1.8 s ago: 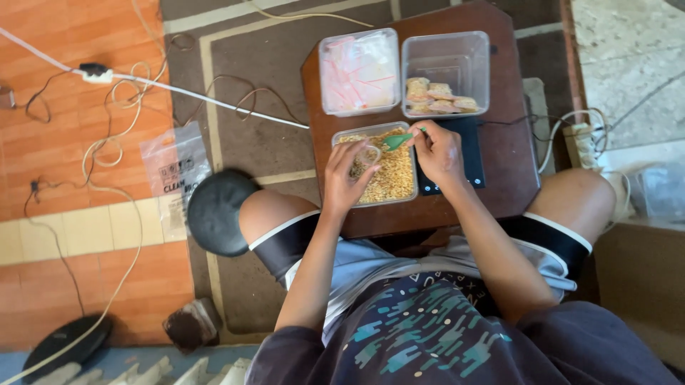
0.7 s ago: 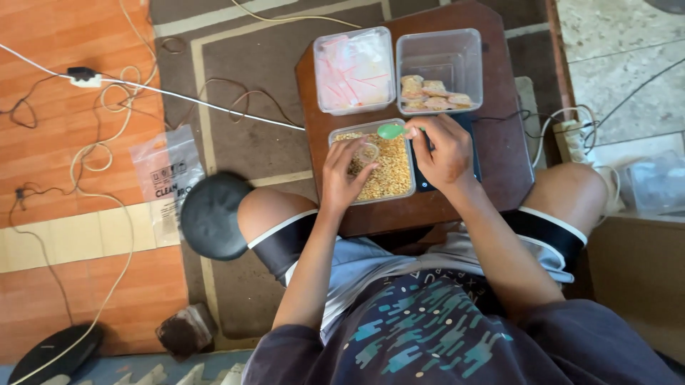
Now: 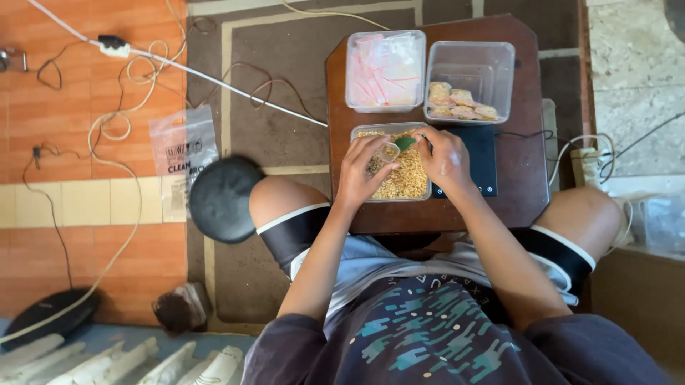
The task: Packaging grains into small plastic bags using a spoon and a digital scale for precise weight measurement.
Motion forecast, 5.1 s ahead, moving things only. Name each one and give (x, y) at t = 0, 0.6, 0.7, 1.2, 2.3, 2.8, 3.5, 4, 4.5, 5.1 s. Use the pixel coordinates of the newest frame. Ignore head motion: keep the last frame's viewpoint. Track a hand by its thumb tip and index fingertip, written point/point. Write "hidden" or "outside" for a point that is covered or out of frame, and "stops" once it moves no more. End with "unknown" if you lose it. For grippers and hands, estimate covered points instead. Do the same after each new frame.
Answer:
green plastic spoon: (408, 141) (427, 135) (426, 136) (419, 127) (423, 131) (402, 143) (413, 142) (415, 140) (420, 130) (410, 135)
right hand: (419, 136)/(414, 137) (452, 130)/(440, 131) (454, 130)/(442, 132) (438, 124)/(427, 125) (447, 124)/(435, 126) (423, 136)/(415, 140) (429, 136)/(423, 137) (428, 135)/(422, 136) (444, 124)/(434, 125) (432, 132)/(420, 134)

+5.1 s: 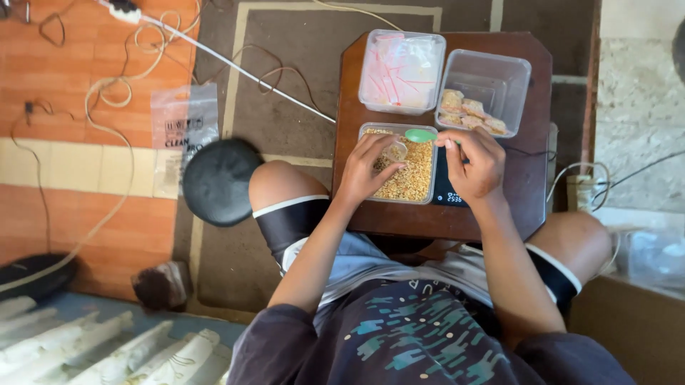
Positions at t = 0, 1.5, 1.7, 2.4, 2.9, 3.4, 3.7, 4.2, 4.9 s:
green plastic spoon: (426, 136) (425, 137) (422, 142) (413, 138) (418, 140) (432, 136) (415, 145) (419, 131) (418, 139)
right hand: (449, 135)/(436, 135) (451, 136)/(441, 135) (445, 140)/(434, 139) (427, 134)/(421, 134) (435, 137)/(427, 136) (457, 133)/(446, 132) (437, 141)/(427, 139) (438, 127)/(429, 129) (440, 134)/(430, 134)

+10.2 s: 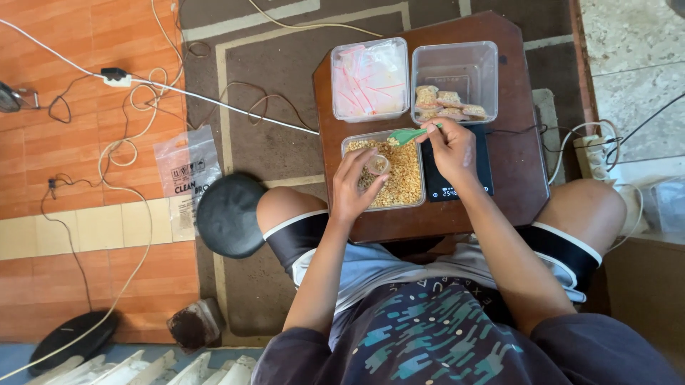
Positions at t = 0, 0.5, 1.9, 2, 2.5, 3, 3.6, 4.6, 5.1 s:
green plastic spoon: (412, 134) (394, 149) (409, 137) (408, 137) (382, 161) (403, 139) (398, 148) (390, 157) (407, 136)
right hand: (433, 127)/(421, 128) (418, 140)/(408, 144) (430, 131)/(418, 131) (433, 129)/(420, 130) (397, 157)/(384, 159) (424, 134)/(413, 139) (411, 142)/(403, 143) (412, 149)/(401, 153) (425, 133)/(415, 134)

